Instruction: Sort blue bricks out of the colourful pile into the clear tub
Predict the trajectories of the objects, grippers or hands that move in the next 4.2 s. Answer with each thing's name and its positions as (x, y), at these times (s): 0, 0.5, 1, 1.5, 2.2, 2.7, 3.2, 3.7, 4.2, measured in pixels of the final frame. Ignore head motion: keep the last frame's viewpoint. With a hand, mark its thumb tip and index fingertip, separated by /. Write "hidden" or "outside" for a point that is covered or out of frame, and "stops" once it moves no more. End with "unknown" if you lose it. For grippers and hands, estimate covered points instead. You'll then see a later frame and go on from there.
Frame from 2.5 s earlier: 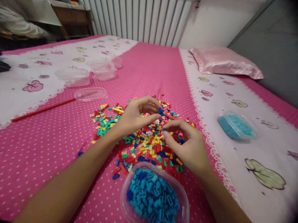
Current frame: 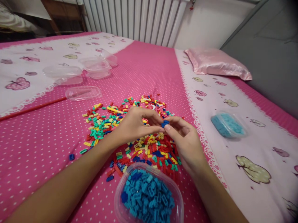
dark blue brick cluster: (165, 124) (164, 120) (165, 125) (163, 122) (158, 125) (163, 121) (150, 109) (150, 110) (156, 117)
small dark blue brick: (159, 154) (159, 154) (159, 154) (159, 154) (159, 154) (159, 154) (158, 155) (157, 155) (162, 131)
left hand: (165, 130)/(163, 127) (167, 128)/(162, 124) (165, 128)/(164, 129) (164, 125)/(163, 127) (158, 121)/(156, 135) (164, 127)/(167, 119) (154, 113)/(153, 106) (155, 115)/(151, 110) (158, 124)/(159, 113)
right hand: (163, 126)/(164, 121) (164, 125)/(164, 117) (167, 122)/(166, 122) (167, 123)/(165, 118) (159, 130)/(157, 117) (164, 124)/(168, 113) (149, 144)/(147, 144) (159, 152)/(160, 153) (164, 132)/(161, 130)

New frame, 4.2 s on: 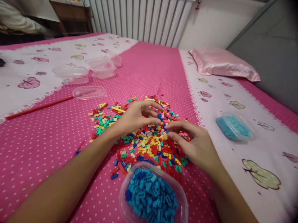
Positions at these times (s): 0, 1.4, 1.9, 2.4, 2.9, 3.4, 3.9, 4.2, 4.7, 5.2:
dark blue brick cluster: (160, 117) (166, 124) (166, 124) (167, 127) (171, 124) (170, 124) (171, 124) stops
left hand: (163, 124)/(164, 113) (169, 129)/(167, 123) (168, 131)/(168, 122) (170, 133)/(170, 125) (172, 128)/(176, 121) (170, 130)/(178, 120) (171, 129)/(179, 119) (171, 128)/(179, 119) (172, 128)/(179, 121) (171, 125)/(178, 120)
right hand: (168, 132)/(165, 130) (170, 127)/(169, 126) (170, 130)/(173, 122) (173, 132)/(174, 121) (172, 128)/(174, 123) (173, 127)/(173, 127) stops

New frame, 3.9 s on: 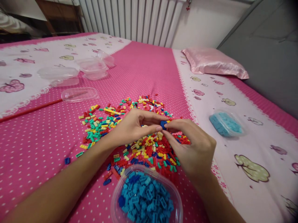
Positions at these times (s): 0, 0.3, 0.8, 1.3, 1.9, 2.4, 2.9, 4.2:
left hand: (164, 130)/(172, 120) (164, 129)/(171, 120) (165, 129)/(172, 121) (164, 126)/(171, 120) (165, 124)/(172, 119) (165, 124)/(173, 120) (164, 122)/(171, 120) (169, 124)/(169, 119)
right hand: (166, 128)/(164, 130) (164, 128)/(164, 129) (165, 127)/(165, 129) (166, 127)/(166, 128) (166, 125)/(165, 125) (167, 125)/(167, 125) (167, 125)/(168, 124) (167, 122)/(170, 124)

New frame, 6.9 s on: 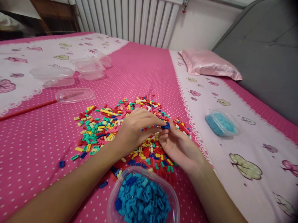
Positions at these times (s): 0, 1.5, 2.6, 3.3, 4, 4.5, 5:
left hand: (163, 131)/(166, 126) (160, 128)/(160, 126) (159, 125)/(157, 127) (161, 125)/(158, 130) (159, 125)/(161, 123) (163, 127)/(164, 124) (162, 127)/(162, 126)
right hand: (166, 120)/(168, 122) (157, 127)/(159, 123) (160, 124)/(162, 121) (161, 125)/(163, 121) (163, 123)/(165, 119) (165, 124)/(164, 121) (166, 124)/(164, 122)

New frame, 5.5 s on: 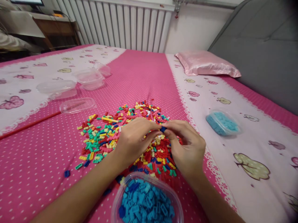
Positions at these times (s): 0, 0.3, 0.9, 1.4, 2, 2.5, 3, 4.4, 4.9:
left hand: (162, 132)/(161, 129) (160, 131)/(165, 123) (159, 129)/(163, 125) (160, 130)/(164, 125) (162, 127)/(164, 121) (162, 127)/(164, 123) stops
right hand: (167, 128)/(162, 127) (168, 128)/(163, 123) (165, 130)/(170, 121) (166, 131)/(175, 120) (167, 131)/(171, 123) (165, 131)/(177, 121) (167, 130)/(175, 119) (164, 128)/(170, 124) (163, 128)/(169, 126)

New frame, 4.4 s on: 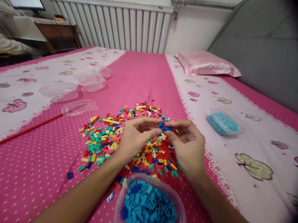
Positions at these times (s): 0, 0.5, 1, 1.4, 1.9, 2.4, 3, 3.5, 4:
left hand: (166, 133)/(163, 122) (164, 131)/(162, 124) (163, 130)/(163, 124) (165, 133)/(160, 125) (165, 134)/(163, 124) (163, 131)/(163, 125) (162, 131)/(162, 126) (164, 131)/(162, 125) (161, 129)/(161, 123)
right hand: (165, 130)/(171, 125) (164, 129)/(170, 127) (165, 129)/(170, 126) (164, 129)/(170, 127) (171, 123)/(170, 120) (167, 128)/(166, 125) (167, 129)/(165, 128) (166, 129)/(165, 127) (162, 131)/(163, 124)

